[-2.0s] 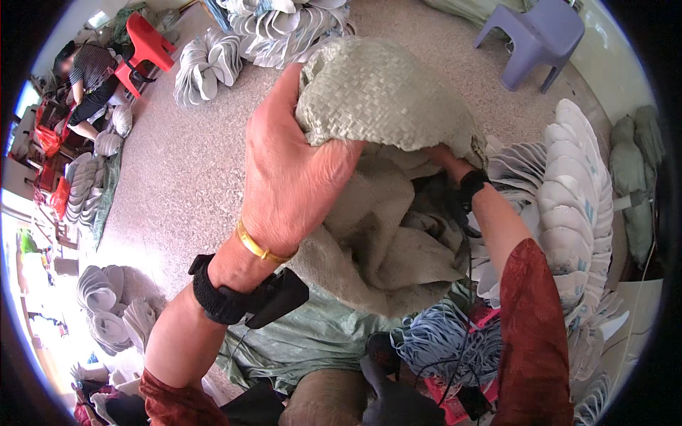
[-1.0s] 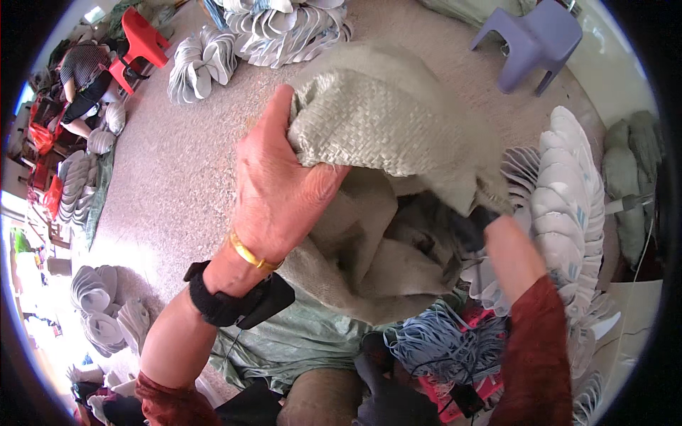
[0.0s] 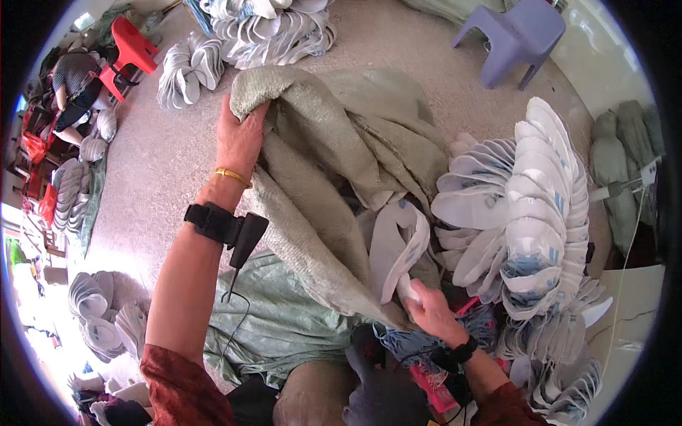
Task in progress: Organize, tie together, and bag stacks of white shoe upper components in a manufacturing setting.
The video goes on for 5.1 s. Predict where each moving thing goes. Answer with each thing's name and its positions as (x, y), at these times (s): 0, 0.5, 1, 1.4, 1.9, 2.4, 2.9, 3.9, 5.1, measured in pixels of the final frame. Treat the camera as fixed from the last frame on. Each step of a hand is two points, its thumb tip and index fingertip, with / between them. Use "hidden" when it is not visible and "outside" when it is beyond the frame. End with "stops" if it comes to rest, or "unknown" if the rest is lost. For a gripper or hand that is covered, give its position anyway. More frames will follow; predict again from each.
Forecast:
grey-green woven sack: (336, 170) (339, 177) (340, 177) (334, 177) (332, 172) (325, 155) (311, 141) (317, 191) (317, 191)
long stack of white shoe uppers: hidden hidden hidden (391, 193) (384, 236) (389, 213) (335, 307) (134, 412) hidden
stack of white shoe uppers with protruding tongue: (397, 247) (377, 248) (373, 250) (384, 252) (366, 304) (365, 292) (380, 364) outside (155, 425)
left hand: (265, 98)/(252, 90) (271, 110)/(252, 101) (274, 115)/(261, 104) (270, 109)/(266, 104) (255, 124)/(236, 118) (300, 177)/(274, 147) (288, 206)/(255, 179) (100, 386)/(144, 386) (111, 419)/(128, 410)
right hand: (407, 300)/(409, 287) (399, 215)/(409, 198) (389, 216)/(384, 221) (394, 203)/(389, 206) (385, 265)/(389, 254) (418, 240)/(414, 245) (451, 282)/(441, 281) outside (105, 389)/(105, 387)

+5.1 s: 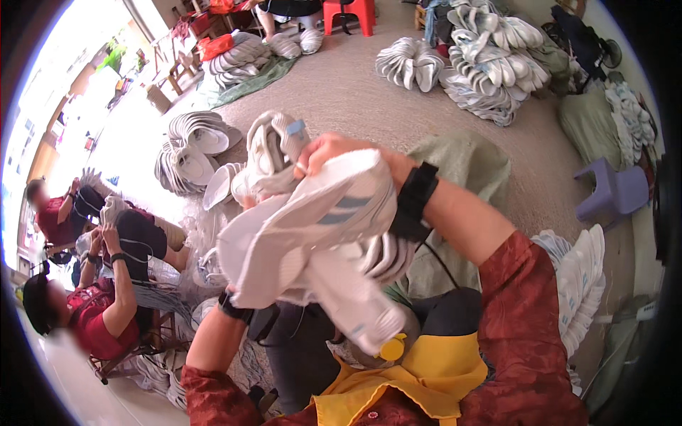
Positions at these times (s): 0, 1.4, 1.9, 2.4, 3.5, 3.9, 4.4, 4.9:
grey-green woven sack: (460, 181) (460, 181) (460, 181) (460, 181) (445, 215) (445, 209) (399, 177) (399, 177)
long stack of white shoe uppers: (272, 160) (312, 195) (315, 201) (315, 201) (315, 201) (315, 201) (315, 201) (313, 192)
stack of white shoe uppers with protruding tongue: (320, 234) (323, 249) (334, 263) (338, 266) (333, 253) (335, 252) (335, 257) (337, 247)
left hand: (259, 198)/(279, 209) (312, 253)/(297, 234) (340, 267)/(326, 266) (333, 263)/(332, 259) (307, 263)/(305, 254) (316, 260)/(314, 252) (310, 254)/(318, 254) (318, 247)/(320, 242)
right hand: (315, 172)/(310, 172) (362, 258)/(358, 247) (366, 247)/(376, 245) (372, 253)/(381, 233) (452, 212)/(449, 205) (474, 231)/(470, 220) (367, 215)/(367, 210) (371, 198)/(371, 198)

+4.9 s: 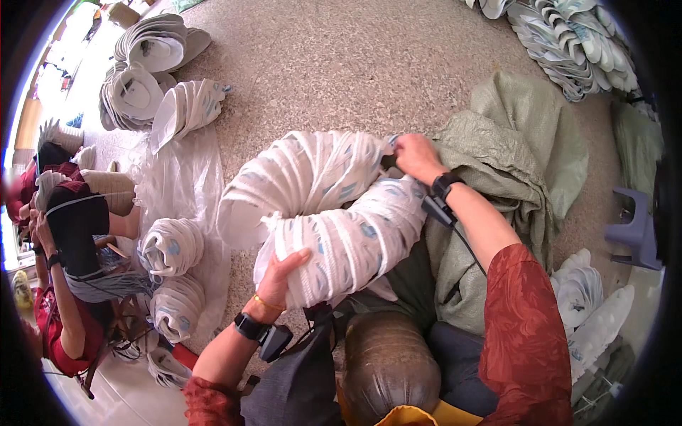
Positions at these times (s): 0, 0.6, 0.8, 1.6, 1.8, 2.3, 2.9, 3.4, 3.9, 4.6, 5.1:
long stack of white shoe uppers: (304, 176) (336, 162) (319, 165) (257, 201) (278, 171) (338, 31) outside (201, 34) (231, 299) (191, 318) (293, 214)
stack of white shoe uppers with protruding tongue: (341, 248) (377, 231) (377, 230) (382, 244) (391, 220) (386, 145) (389, 158) (402, 198) (394, 257) (398, 256) (397, 204)
white tie string: hidden hidden (331, 198) (388, 174) (402, 152) hidden hidden (438, 74) (382, 186) (328, 245) (336, 247)
left hand: (309, 251)/(312, 231) (381, 219)/(381, 209) (379, 222)/(375, 213) (276, 207)/(269, 205) (254, 211)/(257, 213) (313, 316)/(308, 305) (235, 285)/(241, 303) (163, 378)/(169, 388) (200, 366)/(194, 349) (294, 296)/(266, 255) (310, 265)/(281, 241)
right hand: (402, 150)/(401, 150) (394, 175)/(405, 174) (345, 191)/(363, 195) (405, 178)/(394, 184) (419, 155)/(410, 163) (447, 92)/(419, 93) (457, 90)/(422, 88) (457, 88)/(427, 92) (399, 179)/(390, 189) (344, 243)/(351, 236) (356, 258)/(347, 245)

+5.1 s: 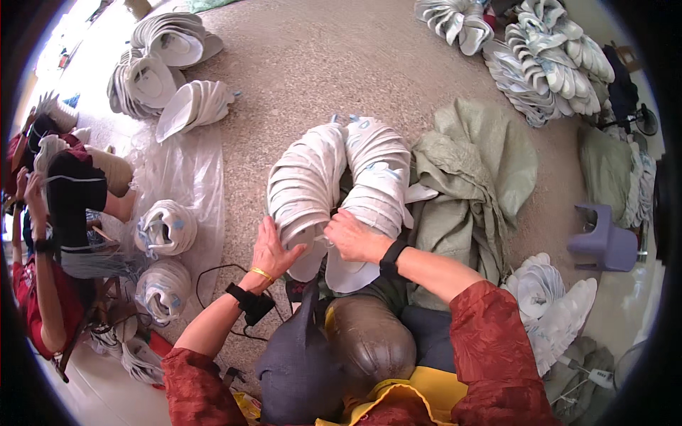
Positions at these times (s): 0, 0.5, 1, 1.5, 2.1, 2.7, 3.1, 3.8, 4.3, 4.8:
grey-green woven sack: (469, 181) (469, 181) (472, 197) (482, 187) (495, 177) (502, 186) stops
long stack of white shoe uppers: (307, 186) (303, 185) (299, 185) (296, 186) (289, 181) (284, 182) (296, 181) (299, 188) stops
stack of white shoe uppers with protruding tongue: (373, 202) (367, 216) stops
left hand: (299, 249)/(275, 227) (272, 238)/(263, 219) (263, 235)/(253, 218) (256, 237)/(245, 217) (250, 237)/(237, 213) (245, 235)/(231, 214) (255, 235)/(243, 217) (261, 235)/(250, 218) (261, 236)/(252, 221) (263, 237)/(254, 224)
right hand: (337, 246)/(330, 234) (403, 259)/(400, 242) (519, 220)/(519, 220) (444, 217)/(479, 187) (531, 192)/(528, 181) (491, 239)/(494, 213) (480, 239)/(479, 222) (448, 218)/(464, 199) (442, 200)/(453, 186) (443, 203)/(445, 188)

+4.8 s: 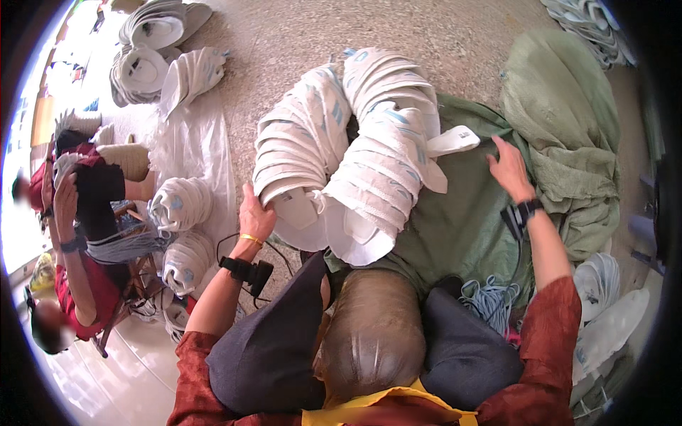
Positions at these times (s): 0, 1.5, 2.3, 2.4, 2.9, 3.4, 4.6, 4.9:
long stack of white shoe uppers: (302, 144) (284, 152) stops
white tie string: (317, 199) (331, 205) (345, 268) (348, 267) (338, 235) (327, 222) (417, 245) hidden
left hand: (267, 202)/(256, 189) (323, 212)/(318, 213) (335, 207)/(325, 185) (334, 205)/(327, 183) (315, 206)/(315, 195) (312, 217)/(308, 207) (264, 228)/(258, 236) (287, 260)/(283, 243)
right hand: (490, 155)/(494, 135) (343, 215)/(352, 226) (359, 355)/(373, 347) (366, 349)/(380, 340) (360, 261)/(373, 256) (343, 226)/(337, 211) (445, 260)/(452, 255) (452, 196)/(463, 172)

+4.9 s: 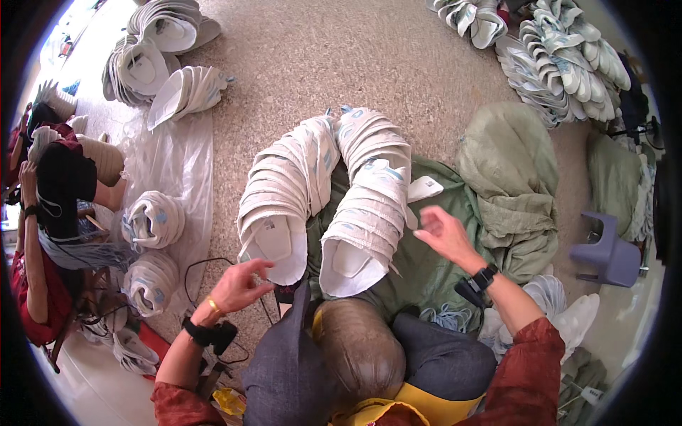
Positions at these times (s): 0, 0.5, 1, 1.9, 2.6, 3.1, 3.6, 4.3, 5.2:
stack of white shoe uppers with protruding tongue: (365, 222) (362, 221) (378, 256) (505, 364) outside outside outside outside outside
left hand: (272, 290)/(267, 274) (352, 228)/(364, 237) (371, 256)/(377, 243) (464, 385)/(477, 328) outside/(489, 391) outside/(396, 406) outside outside outside
right hand: (416, 235)/(424, 216) (381, 208)/(386, 165) (411, 273)/(419, 222) (546, 381)/(551, 331) outside/(559, 407) outside outside outside outside

